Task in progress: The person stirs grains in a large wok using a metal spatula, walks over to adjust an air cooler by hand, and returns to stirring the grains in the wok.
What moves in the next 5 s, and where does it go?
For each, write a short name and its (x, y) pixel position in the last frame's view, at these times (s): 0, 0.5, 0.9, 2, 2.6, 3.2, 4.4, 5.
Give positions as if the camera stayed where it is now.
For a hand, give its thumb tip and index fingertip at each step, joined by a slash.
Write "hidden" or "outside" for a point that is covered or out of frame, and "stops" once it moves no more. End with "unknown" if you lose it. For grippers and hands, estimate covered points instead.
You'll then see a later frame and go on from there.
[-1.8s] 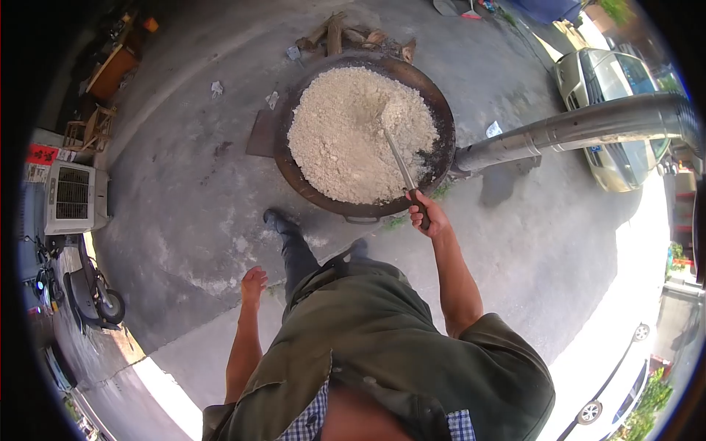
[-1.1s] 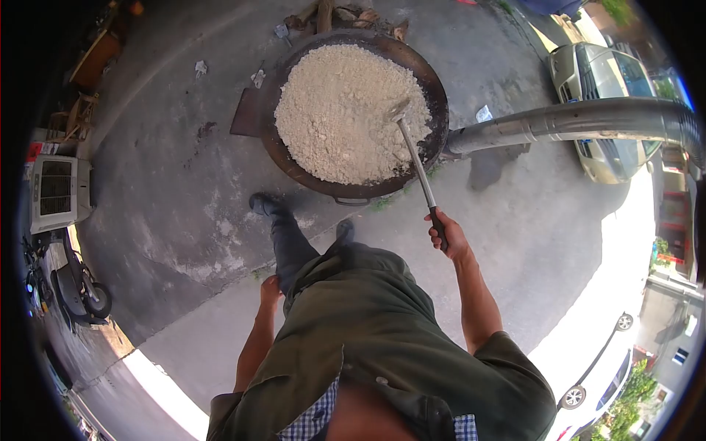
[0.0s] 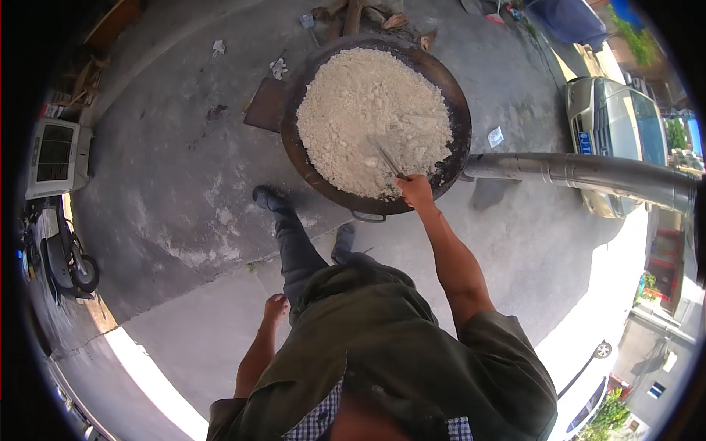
long metal spatula with black handle: (389, 162) (426, 185) (436, 206) (412, 173) (423, 204) (359, 148) (361, 194) (477, 140)
left hand: (286, 294)/(288, 293) (278, 245)/(281, 240) (281, 283)/(283, 281) (267, 277)/(270, 275) (276, 278)/(279, 276) (269, 285)/(271, 283) (290, 302)/(292, 298) (271, 297)/(272, 293)
right hand: (395, 181)/(401, 187) (436, 219)/(424, 230) (456, 243)/(449, 258) (432, 210)/(417, 213) (475, 209)/(479, 210) (373, 176)/(369, 183) (373, 227)/(368, 245) (522, 176)/(531, 175)

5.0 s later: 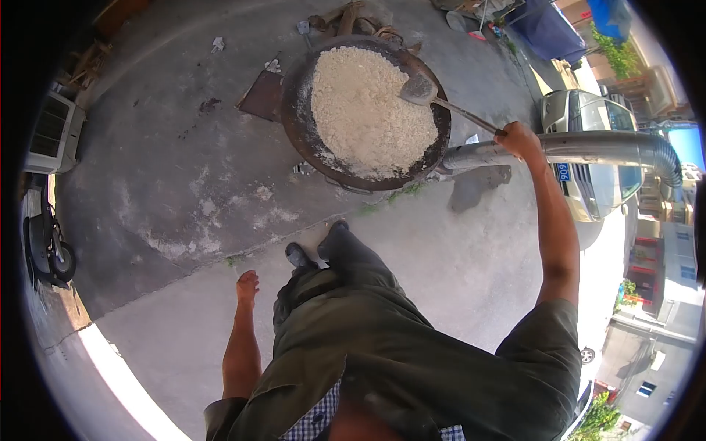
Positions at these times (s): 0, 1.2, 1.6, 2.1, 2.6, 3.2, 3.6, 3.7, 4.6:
long metal spatula with black handle: (457, 110) (423, 111) (413, 160) (414, 171) (456, 112) (439, 87) (407, 56) (392, 52) (476, 118)
left hand: (254, 273)/(255, 270) (299, 254)/(297, 254) (280, 264)/(280, 264) (273, 248)/(273, 245) (296, 269)/(296, 268) (315, 271)/(315, 271) (303, 265)/(302, 264) (312, 285)/(312, 285) (281, 258)/(281, 254)
right hand: (498, 138)/(506, 139) (448, 131)/(453, 128) (440, 203)/(444, 194) (448, 214)/(451, 205) (472, 130)/(476, 138) (480, 106)/(482, 102) (444, 64)/(446, 63) (426, 58)/(425, 56) (501, 106)/(504, 110)

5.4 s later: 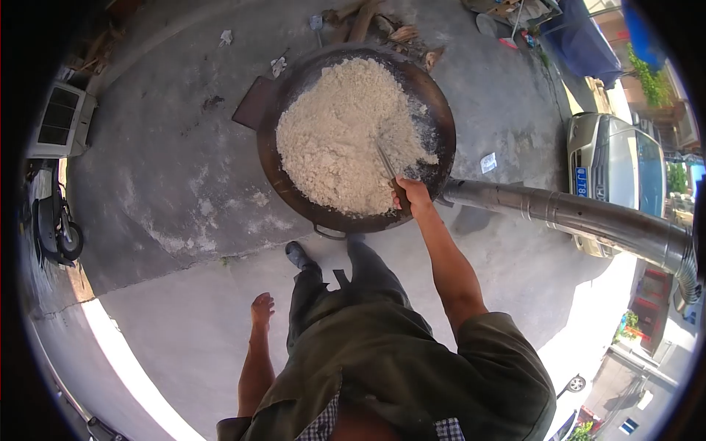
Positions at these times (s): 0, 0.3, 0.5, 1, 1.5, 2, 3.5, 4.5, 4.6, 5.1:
long metal spatula with black handle: (389, 171) (407, 175) (418, 187) (449, 201) (409, 182) (386, 176) (399, 189) (404, 206) (400, 220) (393, 221)
left hand: (268, 295)/(269, 292) (262, 277)/(263, 272) (260, 283)/(262, 280) (258, 282)/(261, 279) (267, 295)/(268, 292) (263, 300)/(264, 297) (272, 300)/(273, 297) (259, 293)/(262, 292) (260, 295)/(262, 294) (259, 271)/(261, 267)
right hand: (398, 174)/(392, 183) (422, 203)/(405, 205) (427, 228)/(413, 226) (476, 234)/(481, 239) (433, 203)/(438, 199) (392, 188)/(388, 192) (421, 207)/(429, 204) (408, 242)/(402, 258) (406, 256)/(399, 273) (398, 253)/(395, 271)

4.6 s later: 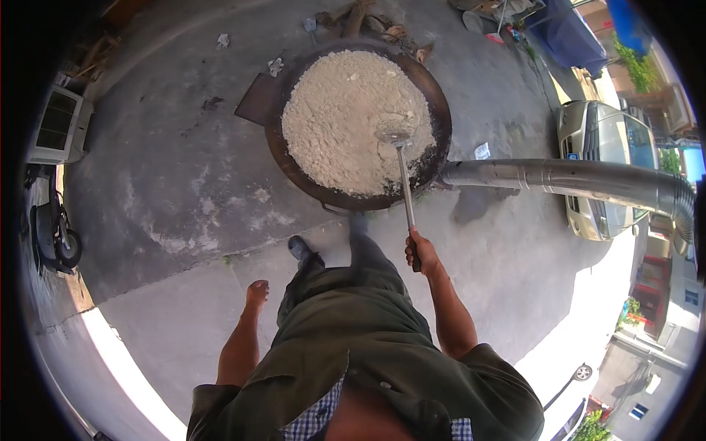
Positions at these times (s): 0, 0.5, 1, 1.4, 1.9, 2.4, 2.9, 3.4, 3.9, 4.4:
long metal spatula with black handle: (406, 192) (400, 193) (432, 182) (361, 162) (405, 169) (403, 204) (410, 174) (403, 194) (396, 198) (406, 182)
left hand: (267, 281)/(269, 281) (266, 255)/(269, 252) (274, 266)/(276, 265) (281, 279)/(283, 277) (268, 268)/(271, 266) (268, 266)/(271, 265) (266, 264)/(267, 260) (280, 284)/(282, 284) (266, 244)/(267, 240) (270, 270)/(273, 269)
right hand: (414, 226)/(409, 244) (407, 223)/(404, 242) (495, 187)/(499, 182) (371, 183)/(380, 180) (419, 198)/(409, 215) (415, 237)/(413, 258) (468, 175)/(474, 168) (420, 223)/(416, 238) (412, 228)/(407, 241) (460, 179)/(464, 174)

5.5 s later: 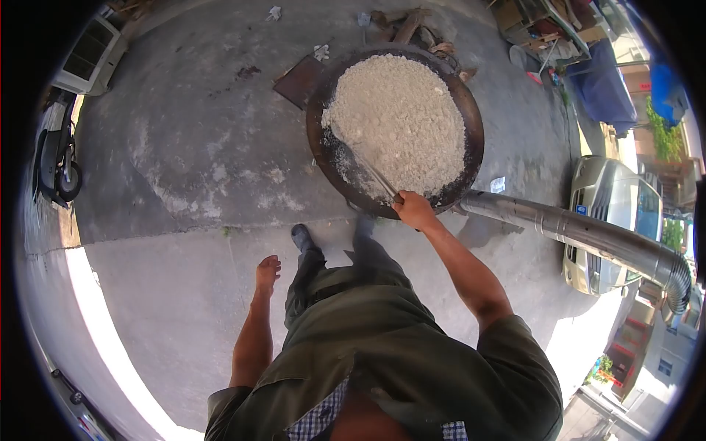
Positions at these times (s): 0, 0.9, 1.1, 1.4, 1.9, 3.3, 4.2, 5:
long metal spatula with black handle: (375, 176) (408, 192) (397, 177) (370, 192) (501, 158) (409, 192) (486, 154) (480, 130)
left hand: (275, 258)/(276, 254) (257, 271)/(259, 267) (252, 288)/(250, 275) (245, 355)/(247, 319) (286, 350)/(290, 317) (286, 333)/(295, 306) (323, 326)/(330, 300) (348, 320)/(349, 293)
right hand: (393, 204)/(400, 202) (413, 227)/(399, 218) (398, 219)/(380, 211) (381, 220)/(365, 224) (531, 184)/(539, 188) (424, 245)/(430, 239) (496, 181)/(495, 188) (519, 157)/(523, 154)

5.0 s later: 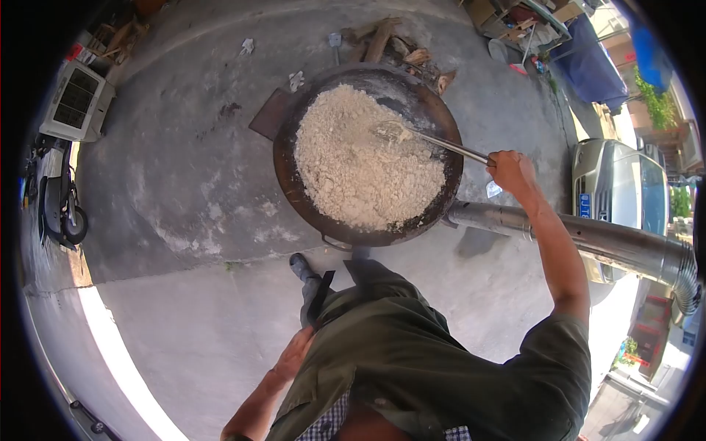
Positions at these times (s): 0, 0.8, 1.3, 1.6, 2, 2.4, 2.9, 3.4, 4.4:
long metal spatula with black handle: (443, 144) (360, 137) (457, 181) (448, 194) (416, 168) (418, 153) (463, 187) (407, 199) (416, 231)
left hand: (324, 354)/(323, 329) (302, 359)/(301, 339) (280, 354)/(284, 334) (287, 360)/(291, 338) (305, 360)/(308, 342) (298, 354)/(303, 334) (281, 359)/(285, 337) (303, 366)/(306, 343) (287, 357)/(294, 336)
right hand: (491, 166)/(495, 162) (416, 160)/(410, 145) (487, 185)/(499, 188) (475, 199)/(479, 203) (423, 187)/(431, 192) (452, 198)/(457, 192) (504, 193)/(515, 195) (410, 217)/(419, 219) (419, 258)/(409, 273)

